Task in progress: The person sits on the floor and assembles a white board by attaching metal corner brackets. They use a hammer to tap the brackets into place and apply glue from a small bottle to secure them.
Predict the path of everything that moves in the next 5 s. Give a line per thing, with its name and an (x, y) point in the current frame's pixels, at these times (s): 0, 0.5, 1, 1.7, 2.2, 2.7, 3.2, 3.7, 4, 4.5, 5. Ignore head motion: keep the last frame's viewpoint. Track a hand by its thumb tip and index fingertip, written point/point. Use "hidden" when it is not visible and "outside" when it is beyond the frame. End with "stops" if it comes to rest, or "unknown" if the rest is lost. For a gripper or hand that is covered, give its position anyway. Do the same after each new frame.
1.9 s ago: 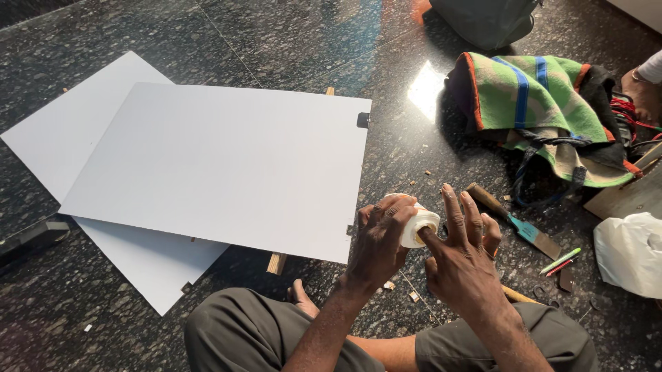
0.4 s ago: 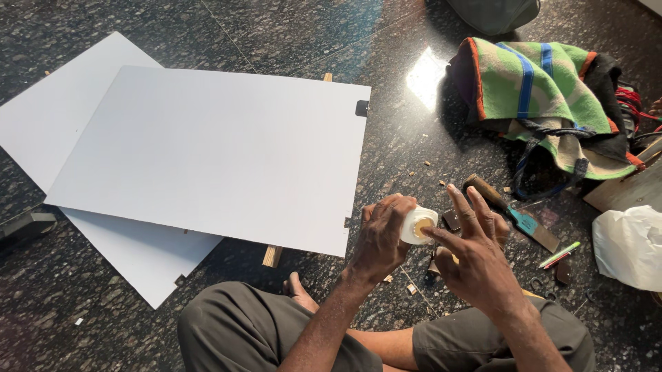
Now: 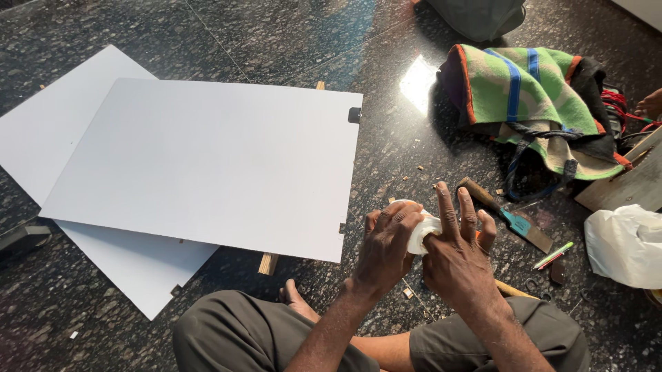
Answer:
small white glue bottle: (417, 229) (420, 234) (422, 236) (418, 237) (415, 233) (417, 236) (424, 247) (427, 258) (425, 248) (413, 240) (412, 246)
left hand: (421, 239)/(420, 215) (427, 247)/(426, 222) (427, 244)/(421, 222) (428, 250)/(412, 217) (428, 246)/(410, 219) (430, 250)/(411, 218) (428, 262)/(410, 208) (428, 267)/(422, 217) (430, 267)/(408, 205) (416, 253)/(402, 204) (412, 252)/(415, 222)
right hand: (435, 258)/(427, 234) (439, 262)/(432, 237) (436, 265)/(427, 241) (458, 274)/(433, 243) (448, 271)/(427, 237) (447, 278)/(438, 239) (436, 274)/(433, 237) (450, 289)/(433, 252) (445, 293)/(438, 244) (459, 277)/(435, 247) (479, 262)/(457, 256)

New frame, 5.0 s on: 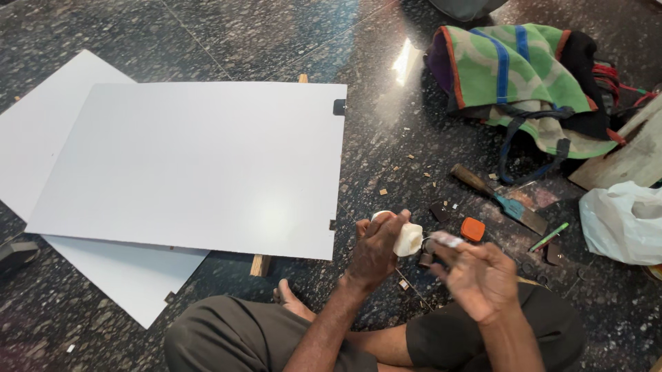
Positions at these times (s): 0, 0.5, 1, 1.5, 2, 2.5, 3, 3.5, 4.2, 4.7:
small white glue bottle: (403, 237) (404, 236) (399, 227) (407, 234) (410, 236) (392, 200) (388, 181) stops
small dark square bracket: hidden hidden hidden hidden hidden hidden hidden (373, 289) (320, 255) (321, 253)
left hand: (405, 243)/(405, 212) (418, 251)/(391, 202) (410, 238)/(382, 196) (406, 239)/(408, 211) (410, 244)/(408, 212) (406, 216)/(371, 181) (406, 223)/(381, 218) (377, 291)/(371, 290) (319, 257)/(327, 260) (319, 255)/(328, 260)
right hand: (473, 248)/(450, 244) (424, 279)/(419, 247) (432, 279)/(427, 247) (428, 277)/(415, 242) (428, 275)/(424, 246) (452, 261)/(438, 229) (472, 257)/(451, 230) (381, 248)/(372, 210) (363, 238)/(350, 219) (355, 240)/(344, 227)

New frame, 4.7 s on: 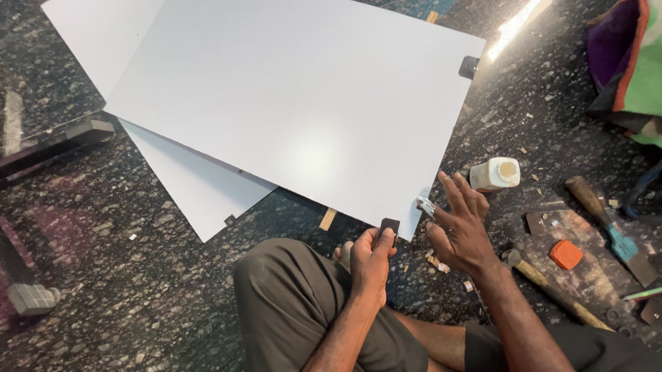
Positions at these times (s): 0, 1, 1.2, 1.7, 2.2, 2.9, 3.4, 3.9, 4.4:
small dark square bracket: (390, 228) (388, 230) (386, 231) (376, 228) (377, 229) stops
left hand: (389, 230)/(394, 237) (389, 232)/(392, 236) (385, 232)/(390, 236) (377, 230)/(378, 234) (377, 230)/(379, 234) (378, 230)/(379, 236) (378, 231)/(379, 235) stops
right hand: (435, 229)/(425, 209) (436, 236)/(429, 217) (449, 227)/(448, 207) (454, 207)/(418, 204) (450, 204)/(414, 206) (449, 212)/(410, 214) (443, 221)/(421, 215) (414, 240)/(424, 224) (411, 236)/(416, 217)

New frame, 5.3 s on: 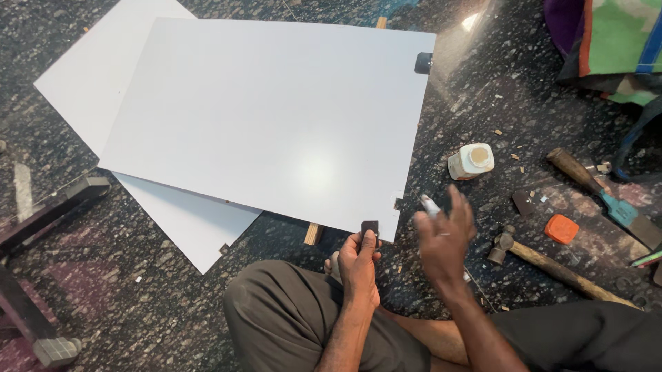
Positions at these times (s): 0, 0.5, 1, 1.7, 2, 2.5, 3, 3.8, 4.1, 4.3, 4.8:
small dark square bracket: (369, 229) (368, 231) (369, 230) (373, 237) (401, 248) (413, 261) (428, 260) (440, 260) (428, 248) (440, 252) (439, 247)
left hand: (369, 232)/(374, 236) (369, 233)/(372, 237) (369, 232)/(374, 236) (377, 239)/(376, 243) (406, 250)/(402, 239) (415, 263)/(413, 254) (426, 265)/(427, 254) (440, 267)/(436, 253) (431, 258)/(427, 244) (439, 260)/(438, 246) (436, 256)/(435, 240)
right hand: (424, 214)/(429, 200) (440, 206)/(404, 197) (438, 207)/(406, 205) (441, 210)/(420, 207) (460, 255)/(444, 226) (442, 283)/(433, 262) (472, 266)/(470, 227) (463, 272)/(455, 248) (476, 283)/(473, 262) (456, 293)/(441, 235) (512, 297)/(467, 242)

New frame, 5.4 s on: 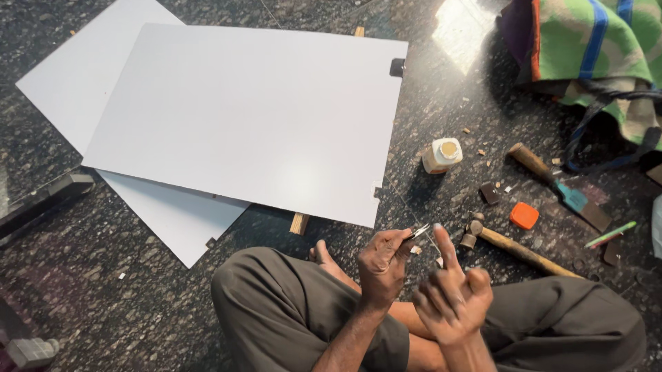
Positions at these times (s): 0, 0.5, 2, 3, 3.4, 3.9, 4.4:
small dark square bracket: (416, 234) (415, 229) (420, 241) (419, 246) (428, 255) (428, 248) (417, 239)
left hand: (413, 241)/(410, 229) (412, 239)/(409, 225) (411, 249)/(411, 239) (412, 253)/(414, 243) (421, 258)/(424, 253) (417, 257)/(423, 248) (405, 251)/(409, 236)
right hand: (470, 270)/(431, 232) (467, 267)/(432, 226) (463, 260)/(444, 233) (478, 251)/(425, 237) (463, 251)/(428, 236) (461, 267)/(441, 256) (467, 259)/(433, 242)

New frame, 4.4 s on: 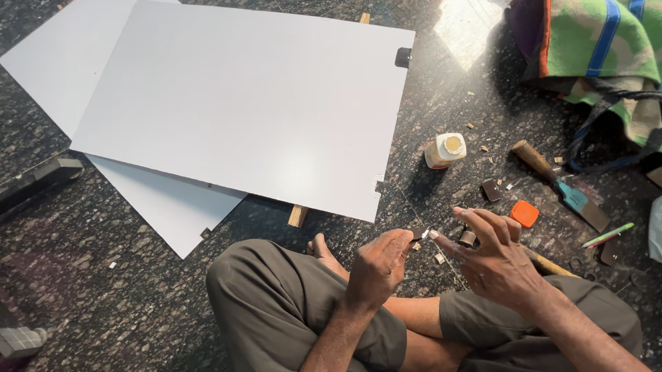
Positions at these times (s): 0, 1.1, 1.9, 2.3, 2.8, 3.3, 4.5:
small dark square bracket: (418, 236) (422, 244) (421, 235) (413, 237) (395, 229) (406, 224) (390, 198)
left hand: (405, 247)/(411, 232) (405, 248)/(413, 238) (415, 249)/(415, 234) (406, 243)/(403, 231) (380, 236)/(386, 236) (380, 241)/(383, 241) (335, 198)/(351, 190)
right hand: (467, 256)/(434, 239) (456, 247)/(425, 231) (454, 265)/(439, 212) (430, 275)/(422, 233) (431, 241)/(433, 220) (414, 224)/(423, 211) (396, 198)/(408, 191)

